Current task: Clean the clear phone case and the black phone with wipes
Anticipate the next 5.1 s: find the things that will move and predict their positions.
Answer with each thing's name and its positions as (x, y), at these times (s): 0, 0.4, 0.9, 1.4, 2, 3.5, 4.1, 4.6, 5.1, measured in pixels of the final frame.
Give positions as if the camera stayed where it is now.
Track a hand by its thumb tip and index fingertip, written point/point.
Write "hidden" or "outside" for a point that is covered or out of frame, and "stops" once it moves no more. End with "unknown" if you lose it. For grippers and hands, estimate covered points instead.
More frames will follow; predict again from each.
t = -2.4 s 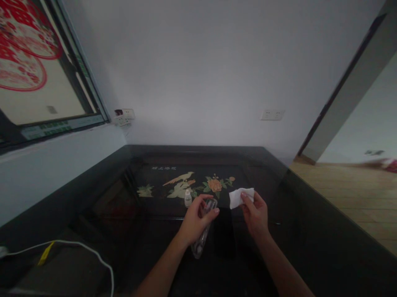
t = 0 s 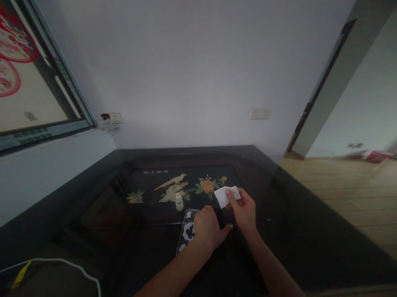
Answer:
black smartphone: (216, 230) (217, 229) (218, 228) (212, 220) (211, 222) (211, 225) (208, 222) (205, 225) (204, 223)
white wipe: (226, 196) (225, 197) (230, 193) (228, 195) (225, 194) (220, 199) (210, 248) (222, 201) (224, 199)
left hand: (230, 225)/(210, 211) (226, 221)/(212, 212) (226, 219)/(212, 206) (218, 200)/(218, 207) (212, 199)/(223, 210) (205, 194)/(220, 201) (198, 192)/(213, 199) (210, 199)/(207, 199) (209, 198)/(213, 206)
right hand: (227, 191)/(227, 192) (225, 192)/(225, 193) (230, 189)/(230, 190) (227, 191)/(228, 191) (224, 194)/(227, 195) (220, 200)/(219, 196) (209, 252)/(209, 249) (223, 196)/(223, 196) (224, 195)/(224, 194)

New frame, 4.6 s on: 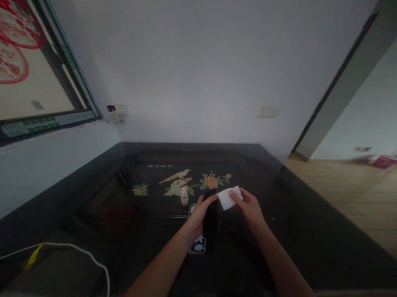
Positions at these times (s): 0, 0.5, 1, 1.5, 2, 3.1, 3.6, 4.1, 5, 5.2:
white wipe: (229, 197) (230, 196) (231, 192) (216, 212) (223, 200) (217, 214) (219, 215) (219, 215) (215, 203) (210, 221)
left hand: (216, 195)/(213, 195) (215, 194)/(219, 202) (209, 192)/(227, 204) (207, 191)/(222, 200) (207, 192)/(223, 201) unknown
right hand: (230, 192)/(229, 192) (231, 191)/(231, 191) (232, 192)/(231, 190) (215, 216)/(212, 215) (224, 198)/(223, 197) (210, 237)/(205, 231) unknown

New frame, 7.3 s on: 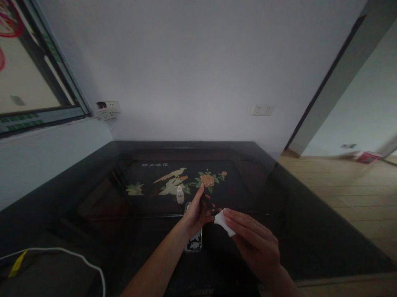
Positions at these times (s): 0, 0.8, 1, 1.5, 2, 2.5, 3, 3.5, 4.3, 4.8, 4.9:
black smartphone: (208, 206) (210, 212) (212, 209) (212, 213) (213, 216) (211, 217) (214, 217) (214, 220) (219, 195) (218, 200) (218, 200)
white wipe: (225, 222) (227, 235) (228, 222) (218, 237) (226, 238) (232, 216) (236, 220) stops
left hand: (203, 187)/(211, 197) (202, 188)/(209, 198) (206, 189)/(210, 199) (204, 188)/(209, 198) (206, 189)/(209, 198) (209, 191)/(212, 201) (213, 194)/(214, 203) (220, 205)/(215, 205) (191, 210)/(186, 215) (186, 216)/(185, 218) (189, 213)/(187, 216)
right hand: (234, 230)/(225, 223) (237, 243)/(225, 234) (236, 234)/(225, 226) (229, 247)/(215, 240) (234, 245)/(223, 239) (235, 222)/(230, 214) (228, 217)/(227, 221) (212, 225)/(213, 232) (219, 191)/(216, 195) (219, 194)/(216, 199) (219, 194)/(215, 199)

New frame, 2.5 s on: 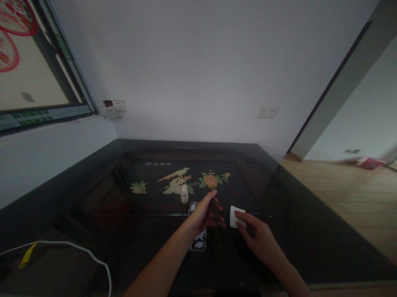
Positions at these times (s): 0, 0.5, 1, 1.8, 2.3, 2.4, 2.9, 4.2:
clear patterned phone case: (197, 228) (197, 228) (197, 228) (197, 228) (197, 227) (199, 222) (211, 204) (211, 205)
black smartphone: (216, 217) (219, 218) (220, 220) (224, 196) (223, 200) (223, 200) (222, 203) (212, 205)
white wipe: (237, 217) (245, 218) stops
left hand: (214, 192)/(217, 201) (218, 194)/(219, 203) (226, 205)/(219, 206) (196, 209)/(191, 215) (190, 215)/(189, 217) (193, 212)/(192, 216) (210, 196)/(205, 198) (207, 199)/(205, 202)
right hand: (239, 223)/(235, 215) (233, 217)/(233, 221) (218, 225)/(219, 231) (224, 192)/(221, 196) (225, 194)/(220, 200) (225, 194)/(220, 199) (224, 197)/(218, 201) (219, 202)/(218, 200)

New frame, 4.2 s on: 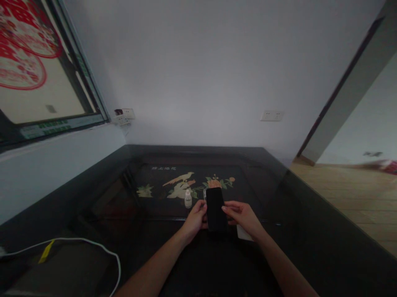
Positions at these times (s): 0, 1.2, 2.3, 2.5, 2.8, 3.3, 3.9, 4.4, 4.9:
clear patterned phone case: (214, 210) (215, 209) (213, 209) (214, 209) (214, 210) (214, 209) (215, 209) (215, 209) (222, 205)
black smartphone: (216, 210) (216, 209) (213, 209) (214, 209) (214, 210) (214, 209) (215, 209) (215, 209) (222, 206)
left hand: (210, 204)/(209, 207) (210, 202)/(209, 206) (207, 201)/(209, 206) (207, 201)/(209, 207) (207, 202)/(208, 208) (207, 201)/(209, 206) (208, 201)/(209, 207) (209, 202)/(209, 205) (218, 212)/(213, 217)
right hand: (222, 208)/(222, 205) (222, 207)/(223, 205) (220, 220)/(213, 215) (219, 221)/(214, 215) (220, 220)/(217, 218) (220, 229)/(213, 214) (220, 230)/(214, 220) (220, 230)/(213, 217) (224, 206)/(222, 207)

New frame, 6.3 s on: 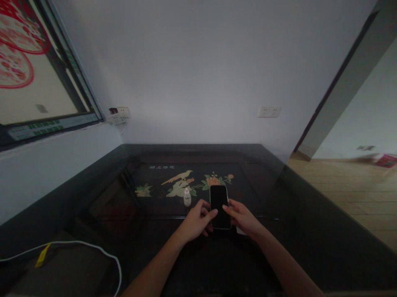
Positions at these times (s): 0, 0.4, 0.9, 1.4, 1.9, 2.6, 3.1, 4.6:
clear patterned phone case: (220, 207) (216, 215) (214, 218) (215, 221) (216, 221) (216, 221) stops
black smartphone: (220, 207) (216, 215) (214, 218) (215, 221) (216, 221) (216, 221) stops
left hand: (217, 211)/(212, 210) (205, 200)/(207, 197) (205, 201)/(207, 198) (207, 203)/(208, 200) (210, 206)/(210, 201) (212, 209)/(209, 202) (210, 209)/(208, 208) (211, 210)/(205, 204)
right hand: (223, 206)/(219, 205) (219, 215)/(215, 210) (218, 217)/(214, 213) (219, 207)/(218, 204) (220, 206)/(219, 199) (220, 205)/(219, 200) (219, 206)/(218, 203) (228, 197)/(226, 203)

